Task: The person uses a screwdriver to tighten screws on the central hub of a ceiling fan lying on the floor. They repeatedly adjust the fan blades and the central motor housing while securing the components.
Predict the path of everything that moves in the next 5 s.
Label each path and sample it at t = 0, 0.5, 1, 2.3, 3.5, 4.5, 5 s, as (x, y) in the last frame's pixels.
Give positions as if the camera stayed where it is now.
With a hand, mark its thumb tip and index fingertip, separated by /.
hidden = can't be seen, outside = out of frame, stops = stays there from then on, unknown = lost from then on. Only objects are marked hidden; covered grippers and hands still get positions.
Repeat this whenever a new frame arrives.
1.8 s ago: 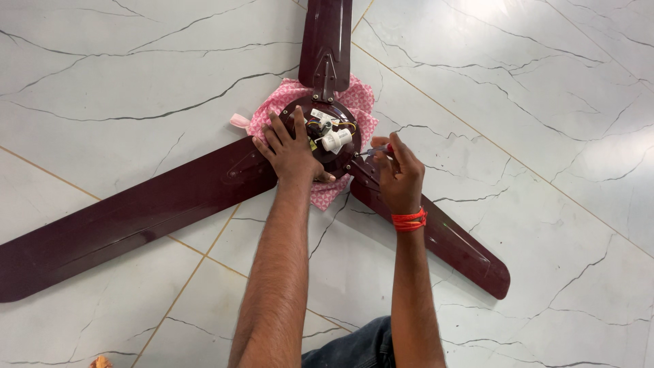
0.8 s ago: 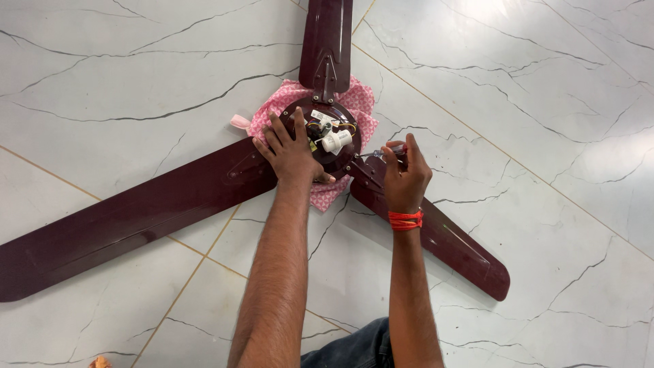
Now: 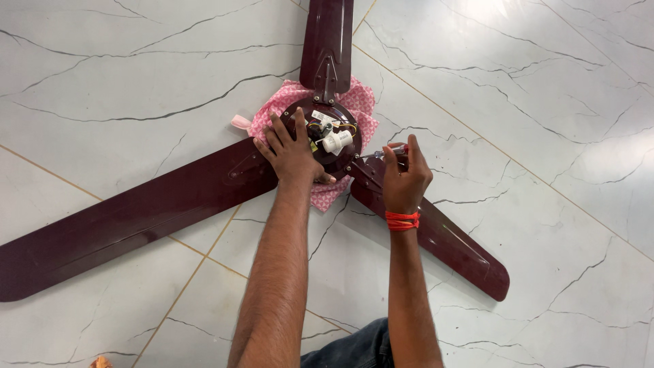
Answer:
red-capped screwdriver: (386, 152) (384, 153) (381, 153) (369, 157) (366, 156) (377, 152) hidden
right hand: (386, 148)/(408, 131) (381, 148)/(400, 133) (374, 152)/(392, 134) (371, 160)/(380, 160) (366, 160)/(385, 167) (380, 148)/(385, 157) (370, 163)/(375, 167)

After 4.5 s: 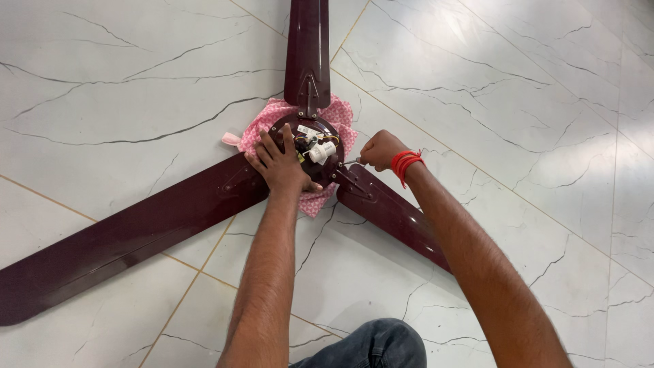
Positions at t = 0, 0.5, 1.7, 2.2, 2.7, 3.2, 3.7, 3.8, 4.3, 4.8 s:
red-capped screwdriver: (359, 160) hidden (352, 175) (352, 177) (349, 175) (353, 176) (358, 175) (357, 175) (361, 163) (366, 150)
right hand: (361, 156)/(366, 165) (353, 170)/(358, 174) (362, 176)/(373, 177) (356, 176)/(364, 181) (359, 177)/(367, 179) (356, 176)/(366, 185) (360, 175)/(380, 178) (358, 175)/(381, 175) (359, 172)/(367, 172) (362, 150)/(365, 147)

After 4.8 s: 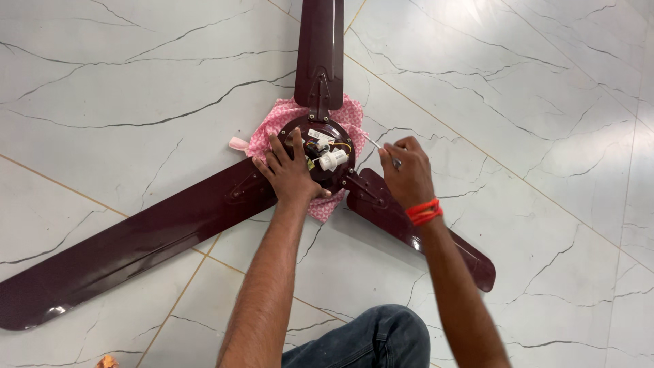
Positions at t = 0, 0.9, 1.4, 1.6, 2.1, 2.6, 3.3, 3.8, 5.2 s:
red-capped screwdriver: (384, 151) (374, 167) (368, 167) (368, 168) (365, 169) (360, 169) (363, 176) (357, 171) (355, 168)
left hand: (328, 194)/(295, 127) (328, 195)/(290, 137) (327, 197)/(288, 137) (336, 192)/(291, 127) (336, 173)/(296, 134) (323, 169)/(296, 136) stops
right hand: (381, 151)/(383, 148) (375, 164)/(395, 151) (366, 166)/(389, 149) (367, 166)/(389, 151) (361, 166)/(383, 152) (360, 171)/(369, 151) (362, 178)/(361, 169) (358, 169)/(367, 178) (363, 167)/(375, 175)

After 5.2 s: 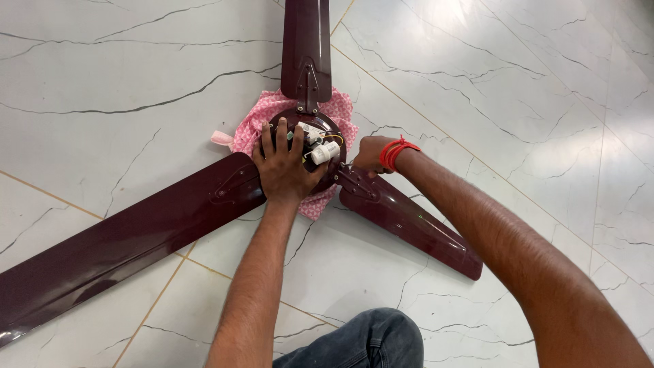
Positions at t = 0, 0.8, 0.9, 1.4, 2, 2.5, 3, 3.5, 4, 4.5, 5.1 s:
red-capped screwdriver: (354, 165) (356, 158) (356, 157) (358, 153) (356, 154) (353, 154) (365, 154) (374, 174) (362, 172) stops
right hand: (362, 164)/(375, 172) (358, 171)/(366, 171) (352, 166)/(359, 163) (357, 144)/(364, 151) (344, 164)/(364, 166) (354, 158)/(351, 152) (356, 158)/(361, 158) (376, 173)/(394, 158) (352, 170)/(367, 160) (356, 169)/(372, 162) (351, 168)/(369, 169)

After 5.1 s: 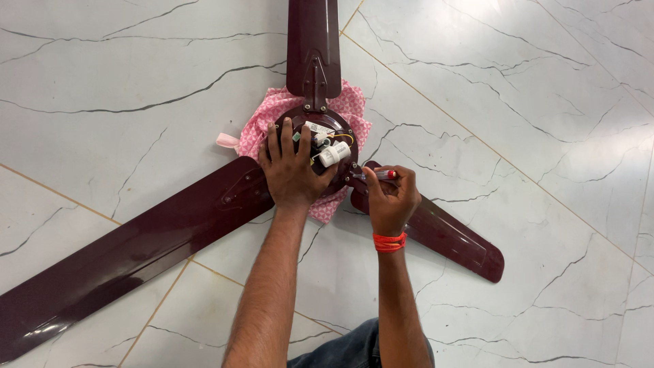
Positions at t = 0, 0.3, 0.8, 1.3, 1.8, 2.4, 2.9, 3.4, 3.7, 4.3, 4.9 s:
red-capped screwdriver: (376, 176) (377, 175) (375, 174) (380, 170) (384, 176) (371, 161) (380, 170) hidden hidden hidden hidden
left hand: (333, 163)/(305, 126) (333, 164)/(304, 125) (335, 161)/(304, 125) (366, 179)/(359, 132) (382, 171)/(385, 174) (352, 156)/(347, 148) (357, 162)/(351, 156) (368, 169)/(373, 155) (376, 156)/(374, 152) (361, 174)/(382, 146) (372, 166)/(377, 148)
right hand: (366, 169)/(386, 170) (368, 169)/(388, 170) (360, 170)/(383, 164) (365, 166)/(389, 160) (347, 205)/(354, 204) (318, 186)/(349, 180) (316, 187)/(343, 176) (319, 188)/(337, 180) (315, 190)/(342, 177) (312, 189)/(343, 176) (310, 184)/(332, 198)

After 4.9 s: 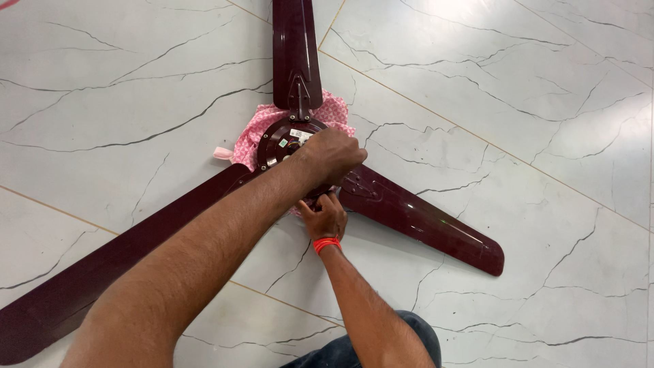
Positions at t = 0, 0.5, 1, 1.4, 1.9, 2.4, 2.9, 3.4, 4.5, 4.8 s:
red-capped screwdriver: hidden hidden hidden hidden (354, 166) (346, 166) (336, 179) (339, 180) hidden hidden
left hand: (341, 177)/(343, 160) (347, 160)/(343, 159) (346, 176)/(342, 168) (368, 180)/(348, 165) (359, 169)/(367, 158) (338, 161)/(363, 149) (338, 173)/(368, 149) (346, 175)/(357, 161) (348, 171)/(363, 161) (350, 172)/(370, 159)
right hand: (293, 201)/(317, 212) (297, 199)/(313, 204) (295, 200)/(312, 204) (298, 202)/(310, 202) (293, 199)/(310, 204) (289, 198)/(311, 206) (295, 198)/(311, 199) (298, 199)/(312, 202) (303, 197)/(313, 193) (301, 198)/(312, 192)

